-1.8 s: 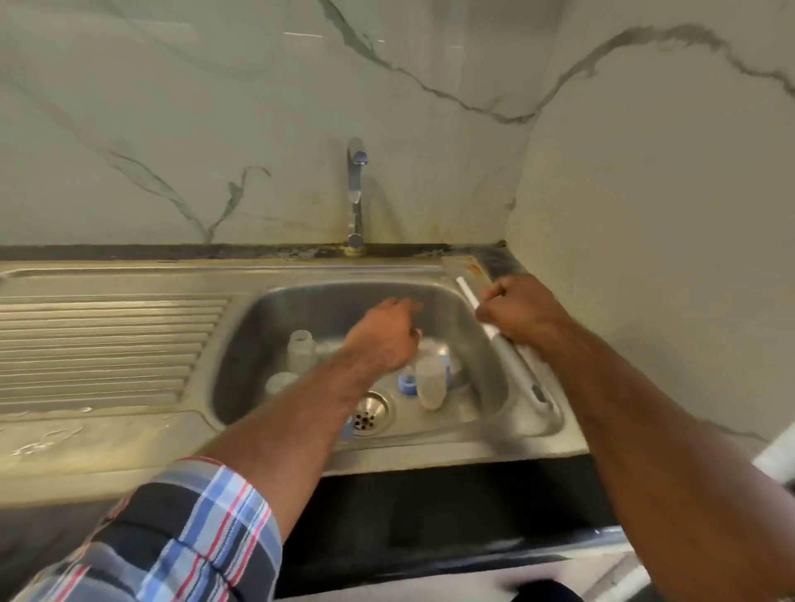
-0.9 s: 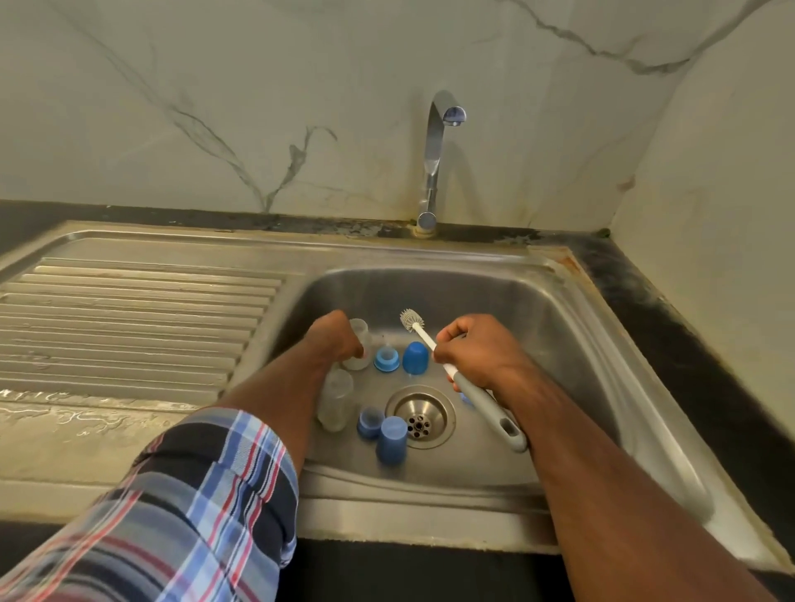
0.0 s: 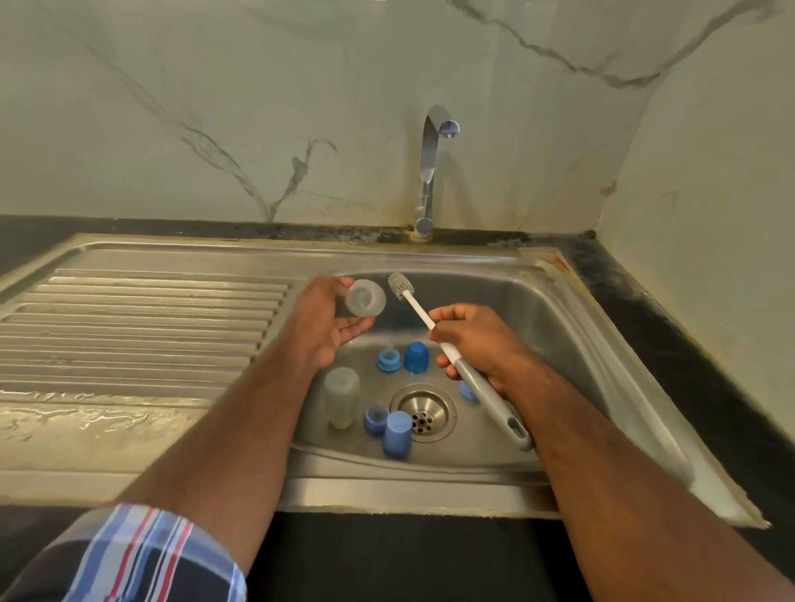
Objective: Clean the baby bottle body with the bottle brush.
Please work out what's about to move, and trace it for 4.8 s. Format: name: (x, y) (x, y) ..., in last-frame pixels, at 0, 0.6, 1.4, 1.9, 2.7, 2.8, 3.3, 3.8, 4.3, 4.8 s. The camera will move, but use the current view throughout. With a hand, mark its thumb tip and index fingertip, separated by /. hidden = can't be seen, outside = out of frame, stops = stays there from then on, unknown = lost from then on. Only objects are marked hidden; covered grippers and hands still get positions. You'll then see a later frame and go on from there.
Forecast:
white and gray bottle brush: (456, 359) (453, 361) (444, 363) (437, 337) (395, 301) (396, 300) (411, 324) stops
small clear baby bottle with blue label: (365, 298) (344, 267) (321, 267) (307, 264) (340, 268) (349, 266) (352, 264) (343, 261) (345, 266) (338, 261)
left hand: (349, 292)/(354, 284) (363, 298)/(338, 242) (348, 275)/(318, 257) (326, 264)/(301, 262) (361, 276)/(337, 261) (368, 278)/(345, 258) (371, 282)/(344, 254) (365, 284)/(340, 251) (362, 271)/(342, 257) (354, 271)/(336, 254)
right hand: (434, 335)/(430, 321) (425, 335)/(421, 315) (416, 338)/(410, 312) (430, 343)/(409, 311) (417, 324)/(395, 287) (413, 324)/(398, 291) (406, 324)/(392, 300) stops

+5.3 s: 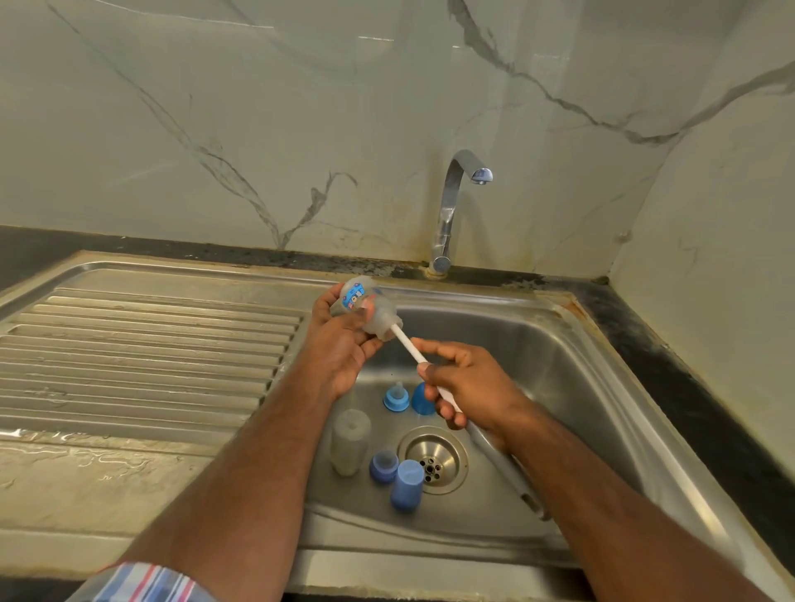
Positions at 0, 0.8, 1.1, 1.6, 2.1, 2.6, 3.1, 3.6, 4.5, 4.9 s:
white and gray bottle brush: (448, 397) (423, 357) (425, 371) (425, 379) (430, 379) (441, 405) stops
right hand: (422, 367)/(411, 338) (425, 363)/(413, 322) (418, 369)/(404, 339) (418, 376)/(406, 345) stops

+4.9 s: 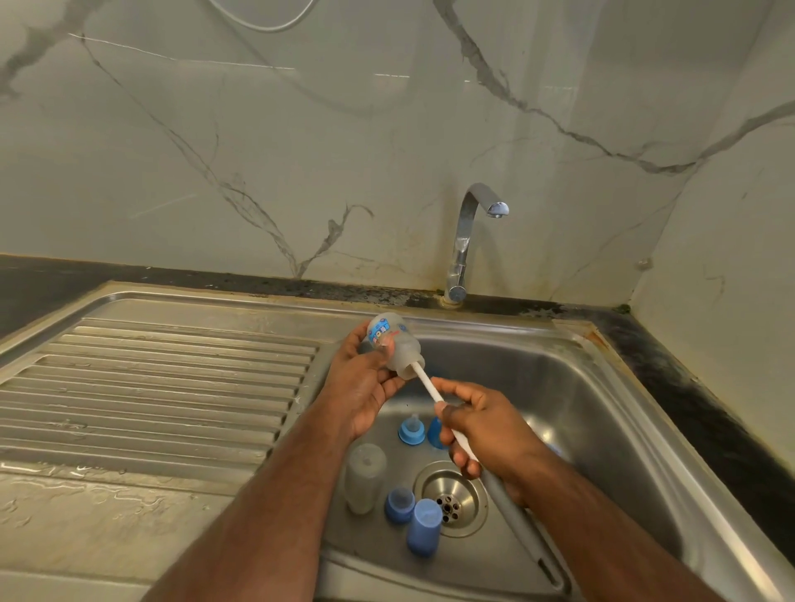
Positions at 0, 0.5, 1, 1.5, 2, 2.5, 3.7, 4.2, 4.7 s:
white and gray bottle brush: (463, 442) (449, 405) (453, 402) (454, 406) (460, 436) (442, 388) (448, 409) (445, 413) (457, 448)
right hand: (438, 404)/(427, 376) (438, 402)/(431, 368) (441, 400)/(433, 369) (444, 401)/(432, 371) (439, 398)/(429, 369) (444, 393)/(436, 352) (438, 408)/(420, 383) stops

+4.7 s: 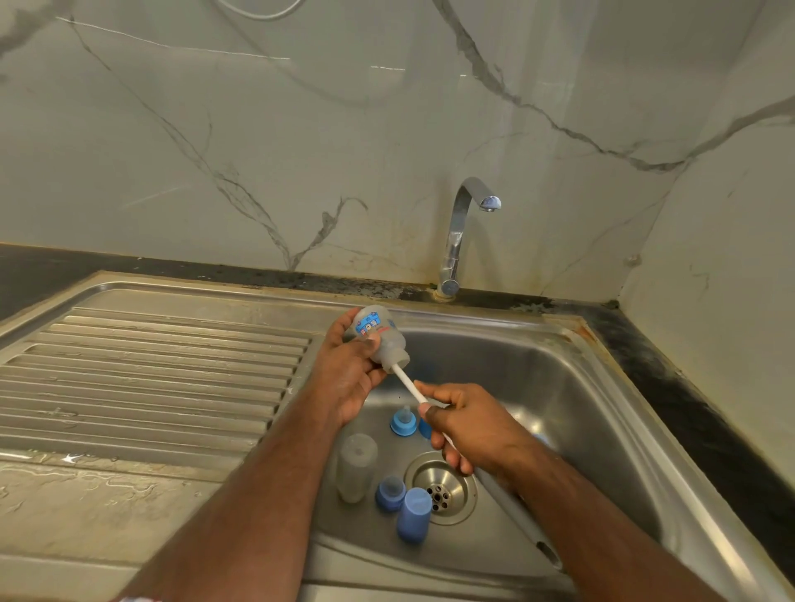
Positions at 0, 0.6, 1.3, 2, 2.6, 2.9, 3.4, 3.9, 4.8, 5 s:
white and gray bottle brush: (447, 437) (453, 434) (450, 430) (444, 432) (431, 401) (424, 400) (426, 396) (450, 422) (445, 424) (444, 428)
small clear baby bottle with blue label: (380, 338) (381, 336) (373, 331) (372, 333) (368, 331) (368, 329) stops
left hand: (380, 339)/(368, 311) (388, 332)/(371, 311) (374, 327)/(368, 317) (374, 329)/(364, 318) (376, 331)/(357, 304) (377, 330)/(358, 296) (382, 332)/(371, 298) (376, 325)/(364, 294) stops
right hand: (424, 403)/(411, 376) (425, 400)/(410, 376) (423, 390)/(410, 372) (413, 403)/(403, 372) (424, 399)/(410, 372) (421, 396)/(412, 363) (423, 393)/(416, 360) (426, 386)/(411, 370) (421, 386)/(407, 366) (414, 396)/(398, 369)

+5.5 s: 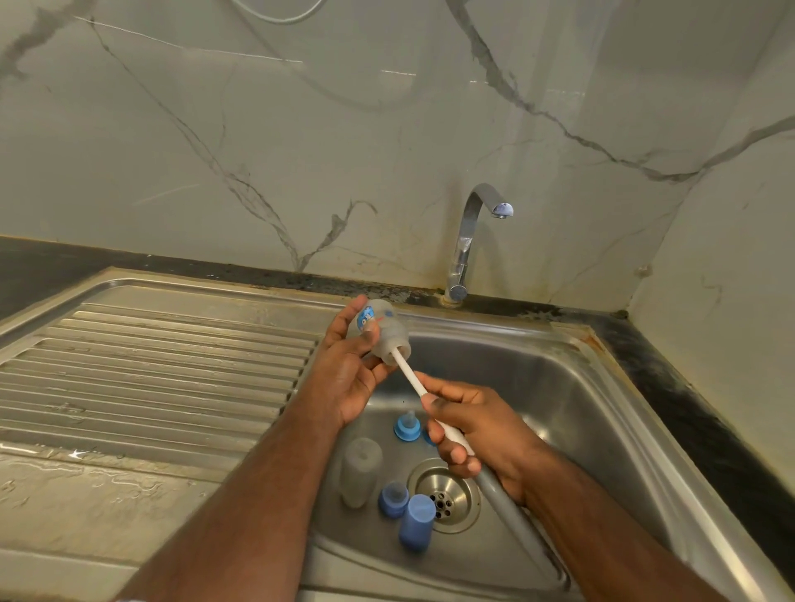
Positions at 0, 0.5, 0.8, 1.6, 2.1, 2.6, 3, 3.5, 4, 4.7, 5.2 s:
white and gray bottle brush: (453, 434) (450, 436) (447, 437) (452, 445) (448, 448) (450, 448) (450, 447) (409, 379) (412, 376) (449, 441) (430, 408)
left hand: (384, 328)/(373, 302) (382, 328)/(370, 303) (384, 331)/(371, 305) (382, 332)/(370, 307) (383, 333)/(371, 307) (385, 334)/(373, 308) (391, 335)/(381, 308) (388, 335)/(374, 306) (400, 339)/(388, 307) stops
right hand: (424, 400)/(409, 372) (419, 403)/(405, 374) (424, 395)/(418, 374) (425, 407)/(413, 382) (423, 408)/(411, 383) (429, 407)/(415, 381) (428, 408)/(412, 380) (430, 417)/(409, 368) (430, 411)/(409, 366) (427, 401)/(415, 367) (425, 404)/(413, 371)

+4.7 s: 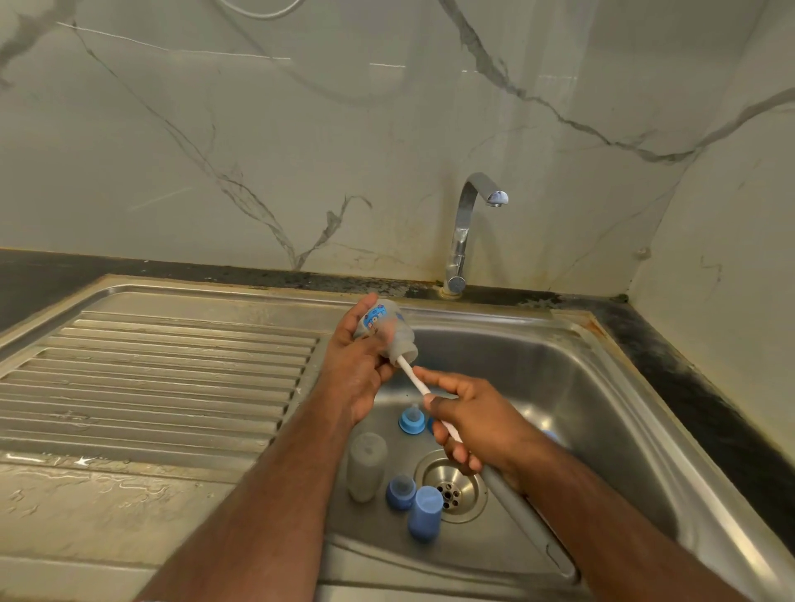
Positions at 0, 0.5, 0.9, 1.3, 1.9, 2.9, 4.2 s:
white and gray bottle brush: (453, 432) (432, 400) (441, 397) (444, 393) (440, 396) (426, 383) (437, 402)
small clear baby bottle with blue label: (389, 331) (390, 333) (392, 335) (388, 333) (394, 334) (373, 327) (373, 332)
left hand: (394, 330)/(382, 298) (396, 332)/(383, 299) (397, 332)/(384, 300) (394, 330)/(380, 298) (400, 333)/(388, 298) (380, 324)/(361, 299) (381, 328)/(363, 303)

